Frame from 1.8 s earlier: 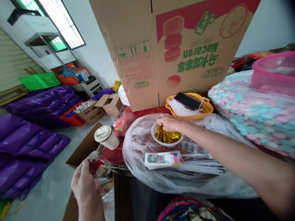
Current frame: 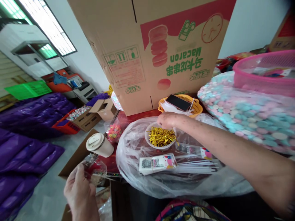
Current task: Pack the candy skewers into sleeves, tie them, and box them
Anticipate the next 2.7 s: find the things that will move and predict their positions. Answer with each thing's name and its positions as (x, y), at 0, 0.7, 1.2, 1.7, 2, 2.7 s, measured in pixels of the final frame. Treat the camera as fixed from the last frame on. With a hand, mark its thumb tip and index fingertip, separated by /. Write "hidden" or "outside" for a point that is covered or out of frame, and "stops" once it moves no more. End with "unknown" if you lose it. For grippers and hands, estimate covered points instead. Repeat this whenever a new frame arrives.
small clear plastic packet: (94, 167) (92, 169) (100, 165) (107, 161) (110, 163) (110, 163)
loose printed sleeve: (194, 150) (194, 150) (194, 150) (194, 150) (195, 157) hidden
right hand: (160, 131)/(161, 129) (159, 130)/(161, 129) (167, 123)/(171, 128) (188, 141)/(188, 139) (194, 152)/(197, 151) (162, 171)/(161, 172)

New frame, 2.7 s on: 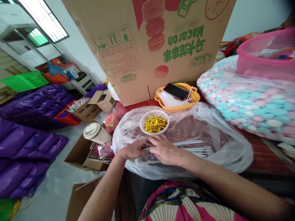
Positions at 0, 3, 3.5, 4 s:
small clear plastic packet: (105, 150) (103, 156) (104, 173) (120, 190)
stack of printed sleeves: (148, 149) (126, 106) stops
large translucent plastic bag: (182, 142) (182, 142) (179, 143) (175, 143)
left hand: (152, 156)/(156, 143) (101, 159)/(93, 157) (103, 172)/(103, 176) (113, 192)/(112, 187)

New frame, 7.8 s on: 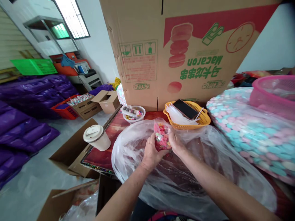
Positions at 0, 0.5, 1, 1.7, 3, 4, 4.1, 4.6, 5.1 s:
clear bag of colorful ring candies: (162, 136) (188, 174) (181, 166) (163, 159) (153, 160) (146, 156) (148, 155) (156, 157) (163, 156)
left hand: (168, 150)/(157, 132) (185, 158)/(186, 165) (174, 157)/(173, 152) (155, 161)/(156, 144) (145, 146)/(144, 145) (141, 155)/(139, 146) (141, 155)/(141, 150) (150, 146)/(150, 152) (163, 138)/(159, 144)

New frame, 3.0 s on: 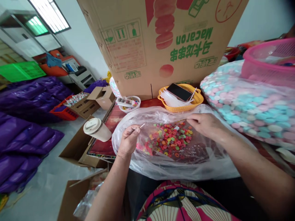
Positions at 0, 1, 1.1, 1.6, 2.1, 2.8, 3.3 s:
clear bag of colorful ring candies: (147, 140) (144, 139) (146, 138) (152, 138) (157, 135) (154, 136) (147, 139)
left hand: (139, 128)/(139, 129) (139, 139)/(137, 132) (140, 139)/(139, 135) (145, 130)/(146, 135) (156, 120)/(154, 126) (153, 120)/(148, 126) (150, 138)/(148, 136)
right hand: (188, 120)/(187, 124) (142, 107)/(146, 110) (156, 122)/(162, 126) (148, 145)/(151, 149) (154, 142)/(156, 143) (152, 145)/(151, 147) (146, 167)/(141, 155)

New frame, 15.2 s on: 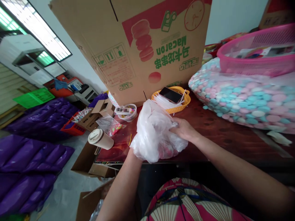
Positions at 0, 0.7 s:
large translucent plastic bag: (157, 133) (148, 134)
right hand: (168, 131)/(163, 124) (163, 138)/(162, 139)

